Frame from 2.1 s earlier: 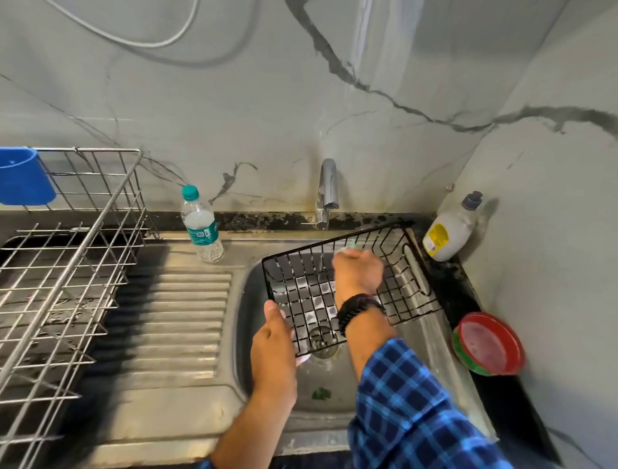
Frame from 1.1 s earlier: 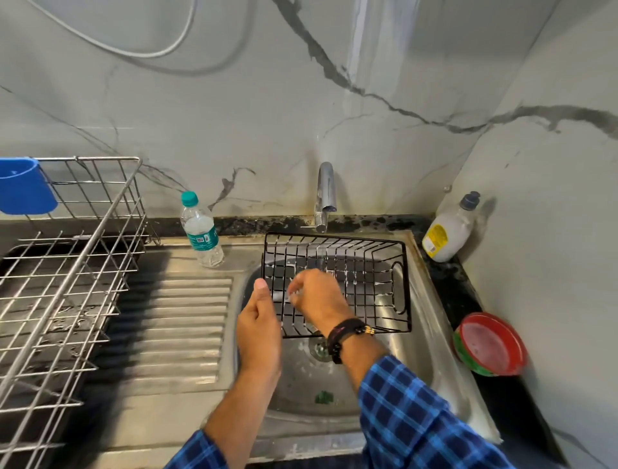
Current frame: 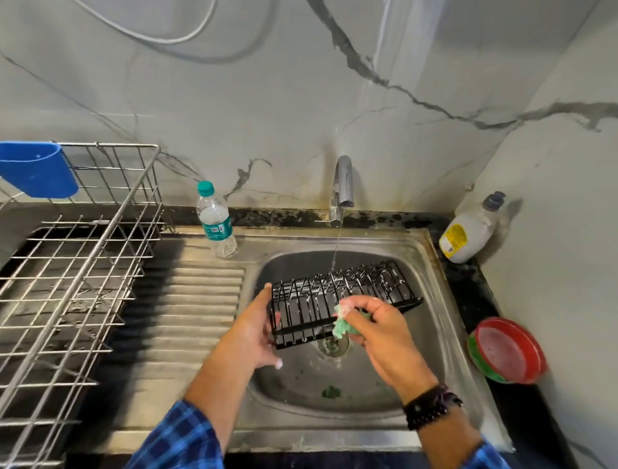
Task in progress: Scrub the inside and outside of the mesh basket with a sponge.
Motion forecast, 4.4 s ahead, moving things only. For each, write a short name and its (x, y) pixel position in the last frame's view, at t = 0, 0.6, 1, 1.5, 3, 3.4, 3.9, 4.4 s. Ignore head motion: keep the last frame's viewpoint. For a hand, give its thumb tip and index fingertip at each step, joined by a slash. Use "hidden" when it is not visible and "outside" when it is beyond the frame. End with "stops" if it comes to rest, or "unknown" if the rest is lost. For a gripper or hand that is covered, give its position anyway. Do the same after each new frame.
black wire mesh basket: (338, 303) (336, 296) (331, 294) (328, 291) (332, 267) (338, 266) (331, 270) (320, 285)
small green sponge: (343, 323) (397, 322) (386, 290) (364, 297) (285, 315) (329, 287) (366, 253) (349, 250)
left hand: (272, 284)/(292, 313) (268, 289)/(280, 301) (257, 273)/(255, 273) (254, 284)/(269, 282) (259, 288)/(292, 289) (267, 278)/(292, 274) (262, 276)/(279, 281) (246, 261)/(251, 243)
right hand: (339, 311)/(338, 301) (405, 299)/(401, 292) (383, 303)/(380, 287) (368, 292)/(378, 272) (298, 320)/(291, 314) (353, 298)/(335, 289) (374, 250)/(371, 244) (379, 240)/(374, 244)

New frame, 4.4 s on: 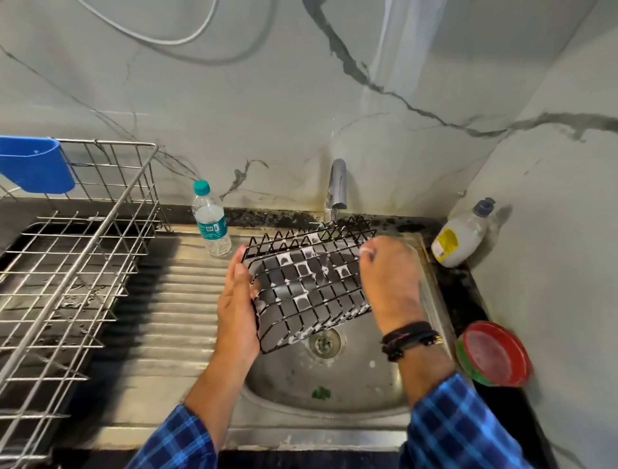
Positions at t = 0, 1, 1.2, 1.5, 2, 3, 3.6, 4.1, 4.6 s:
black wire mesh basket: (311, 285) (323, 303) (321, 306) (304, 304) (299, 292) (313, 299) (320, 303) (319, 291) (323, 286)
small green sponge: (339, 251) (308, 245) (358, 248) (327, 258) (347, 259) (341, 267) (394, 251) (407, 288) (399, 269)
left hand: (238, 259)/(244, 242) (259, 276)/(266, 253) (266, 276)/(268, 252) (279, 284)/(283, 310) (285, 299)/(273, 317) (300, 277)/(288, 302) (237, 258)/(255, 252) (233, 275)/(250, 276) (249, 271)/(260, 274)
right hand: (369, 242)/(365, 246) (306, 241)/(304, 240) (369, 235)/(365, 248) (320, 235)/(319, 240) (345, 248)/(344, 251) (347, 268)/(344, 265) (405, 248)/(397, 245) (414, 280)/(410, 276) (414, 260)/(410, 257)

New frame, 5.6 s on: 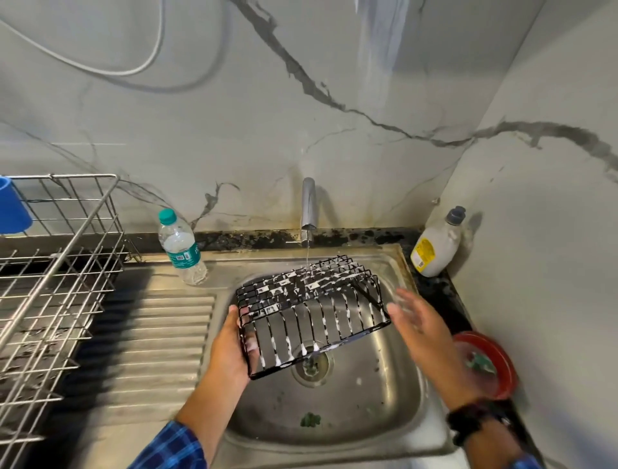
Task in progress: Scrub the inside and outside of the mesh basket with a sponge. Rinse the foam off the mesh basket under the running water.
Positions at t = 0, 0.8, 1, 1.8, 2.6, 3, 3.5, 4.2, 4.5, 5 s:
black wire mesh basket: (311, 313) (330, 286) (335, 279) (320, 284) (295, 275) (291, 275) (323, 277) (320, 272) (328, 272) (300, 262)
left hand: (234, 307)/(245, 312) (270, 264)/(286, 267) (276, 255)/(294, 258) (266, 251)/(280, 253) (244, 243)/(259, 243) (237, 246)/(254, 247) (266, 259)/(286, 273) (257, 254)/(272, 258) (270, 263)/(287, 267) (246, 258)/(261, 268)
right hand: (390, 306)/(392, 290) (293, 280)/(296, 250) (320, 263)/(336, 238) (263, 274)/(278, 242) (311, 273)/(316, 262) (287, 282)/(307, 257) (311, 260)/(323, 252) (294, 286)/(296, 265) (294, 277)/(296, 259) (329, 266)/(343, 239)

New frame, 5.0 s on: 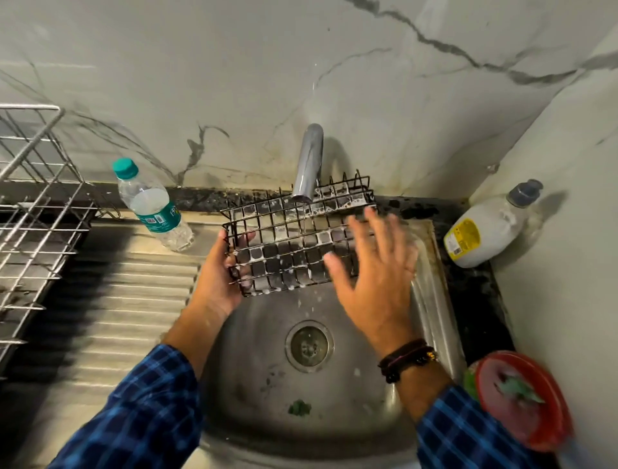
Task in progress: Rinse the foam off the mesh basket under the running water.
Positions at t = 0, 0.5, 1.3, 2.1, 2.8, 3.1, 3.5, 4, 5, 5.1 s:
black wire mesh basket: (299, 237) (304, 235) (269, 255) (278, 259) (261, 249) (265, 255) (279, 257) (283, 249) (291, 252) (297, 247)
left hand: (229, 228)/(253, 239) (226, 213)/(253, 227) (183, 208)/(210, 224) (204, 227)/(219, 238) (195, 220)/(206, 229) (200, 224)/(208, 237) (212, 221)/(223, 229) (219, 211)/(219, 230) (216, 218)/(227, 236) (221, 211)/(227, 230)
right hand: (330, 251)/(354, 216) (358, 236)/(363, 244) (318, 250)/(330, 239) (297, 258)/(300, 239) (261, 227)/(280, 235) (272, 229)/(285, 237) (292, 227)/(302, 229) (310, 222)/(314, 216) (270, 259)/(267, 246) (267, 258)/(271, 246)

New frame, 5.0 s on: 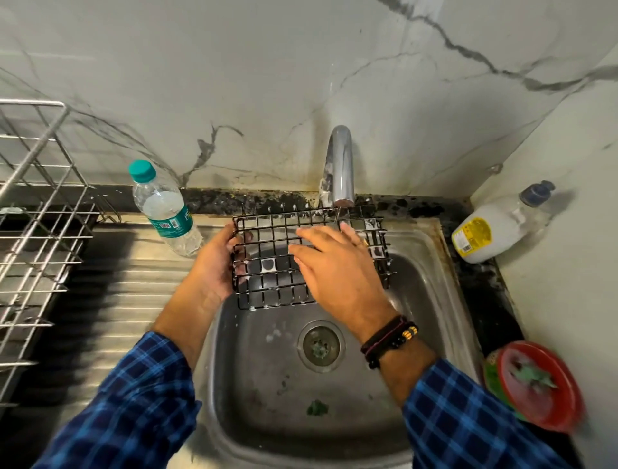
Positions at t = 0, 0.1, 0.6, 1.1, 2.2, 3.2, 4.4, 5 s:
black wire mesh basket: (311, 254) (317, 249) (347, 227) (344, 231) (309, 240) (282, 222) (299, 234) (332, 226)
left hand: (233, 221)/(246, 239) (238, 214)/(246, 234) (273, 188)/(271, 221) (273, 187)/(273, 219) (233, 202)/(245, 226) (197, 186)/(213, 196) (216, 193)/(231, 199) (251, 197)/(255, 229)
right hand: (299, 263)/(294, 250) (298, 262)/(299, 250) (321, 255)/(321, 227) (312, 275)/(310, 254) (354, 246)/(353, 232) (323, 228)/(321, 201) (332, 259)/(321, 221) (315, 248)/(316, 222)

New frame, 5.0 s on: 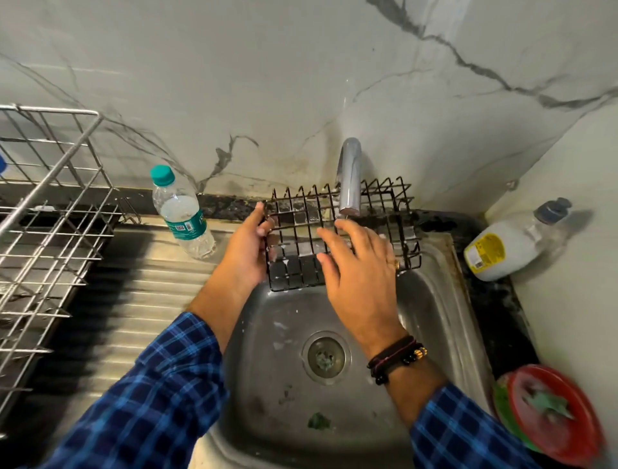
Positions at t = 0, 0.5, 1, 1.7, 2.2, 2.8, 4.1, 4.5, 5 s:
black wire mesh basket: (340, 235) (382, 232) (381, 231) (375, 233) (358, 233) (353, 237) (315, 261) (320, 254) (329, 256)
left hand: (263, 204)/(264, 234) (310, 193)/(307, 218) (310, 192)/(307, 217) (303, 195)/(304, 224) (283, 201)/(283, 231) (271, 216)/(278, 250) (248, 227)/(246, 236) (367, 288)/(366, 246) (342, 294)/(343, 246)
right hand: (322, 255)/(324, 230) (342, 265)/(346, 239) (342, 268)/(335, 235) (330, 286)/(317, 249) (341, 285)/(335, 262) (305, 285)/(309, 241) (361, 297)/(380, 262) (356, 284)/(381, 255) (376, 286)/(391, 252)

